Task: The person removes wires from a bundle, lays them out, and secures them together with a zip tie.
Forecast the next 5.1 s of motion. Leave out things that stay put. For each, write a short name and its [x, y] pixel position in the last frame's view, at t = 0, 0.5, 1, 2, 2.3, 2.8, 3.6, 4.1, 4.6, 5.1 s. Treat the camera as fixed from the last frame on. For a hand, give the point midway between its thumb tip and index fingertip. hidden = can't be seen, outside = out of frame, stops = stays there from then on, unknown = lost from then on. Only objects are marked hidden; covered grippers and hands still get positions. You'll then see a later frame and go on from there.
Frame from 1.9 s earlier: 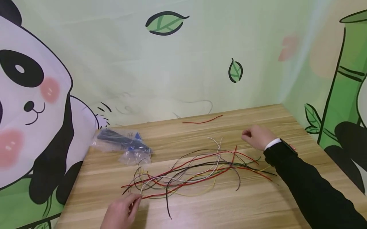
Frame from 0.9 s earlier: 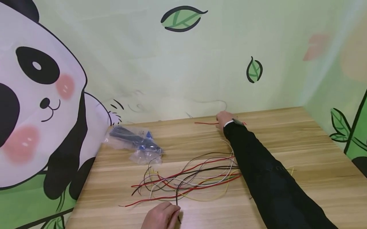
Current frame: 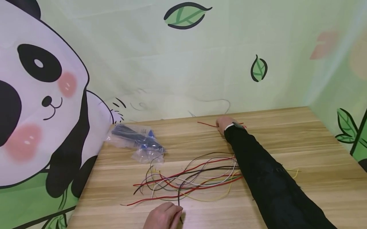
short red wire: [217, 127] [217, 120] [214, 126] [213, 163] hidden hidden hidden hidden hidden hidden
left hand: [181, 204] [181, 205] [182, 206] [183, 205] [184, 205] [181, 204] [153, 146] [160, 145] stops
right hand: [214, 128] [214, 120] [212, 126] [213, 169] [214, 170] [211, 168] [171, 148] stops

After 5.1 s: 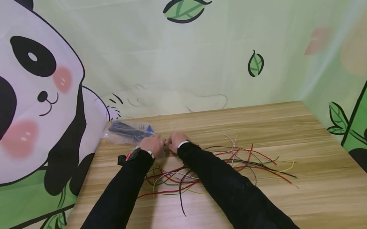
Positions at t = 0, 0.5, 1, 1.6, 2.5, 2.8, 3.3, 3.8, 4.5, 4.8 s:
black zip tie: hidden hidden hidden [166, 144] [167, 144] [168, 144] [179, 146] [205, 148] [207, 141] [200, 141]
left hand: [161, 142] [160, 143] [160, 143] [161, 142] [161, 142] [161, 142] [161, 143] [161, 142] [193, 143] [203, 148]
right hand: [169, 144] [169, 144] [169, 144] [178, 143] [180, 148] [184, 145] [202, 150] [226, 154] [226, 155] [219, 163]

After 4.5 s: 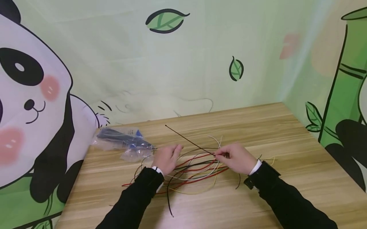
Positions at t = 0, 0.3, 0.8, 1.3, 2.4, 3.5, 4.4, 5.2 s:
black zip tie: [192, 142] [185, 143] [186, 142] [178, 123] [184, 133] [191, 149] [193, 154] [197, 171]
left hand: [180, 145] [188, 148] [190, 147] [181, 127] [184, 130] [189, 144] [193, 143] [194, 154]
right hand: [210, 155] [203, 163] [200, 170] [202, 175] [206, 185] stops

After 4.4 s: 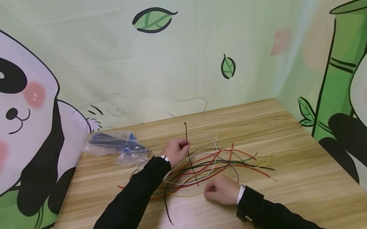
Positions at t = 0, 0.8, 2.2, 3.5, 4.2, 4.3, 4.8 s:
black zip tie: [189, 155] [193, 172] [191, 170] [192, 173] stops
left hand: [188, 144] [189, 155] [187, 154] [189, 157] [190, 151] stops
right hand: [201, 189] [203, 189] [200, 184] [193, 171] [190, 165] stops

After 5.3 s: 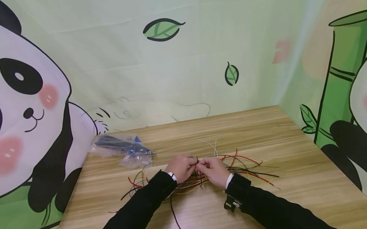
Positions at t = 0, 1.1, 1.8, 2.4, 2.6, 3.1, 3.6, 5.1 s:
black zip tie: [200, 176] [194, 171] [193, 167] [194, 164] [192, 161] [191, 158] [187, 149] [192, 146]
left hand: [195, 161] [192, 153] [185, 140] [191, 152] [193, 161] [190, 154] [186, 142] [171, 153]
right hand: [193, 163] [191, 157] [195, 170] [196, 172] [195, 171] [192, 170] [193, 172] [199, 168]

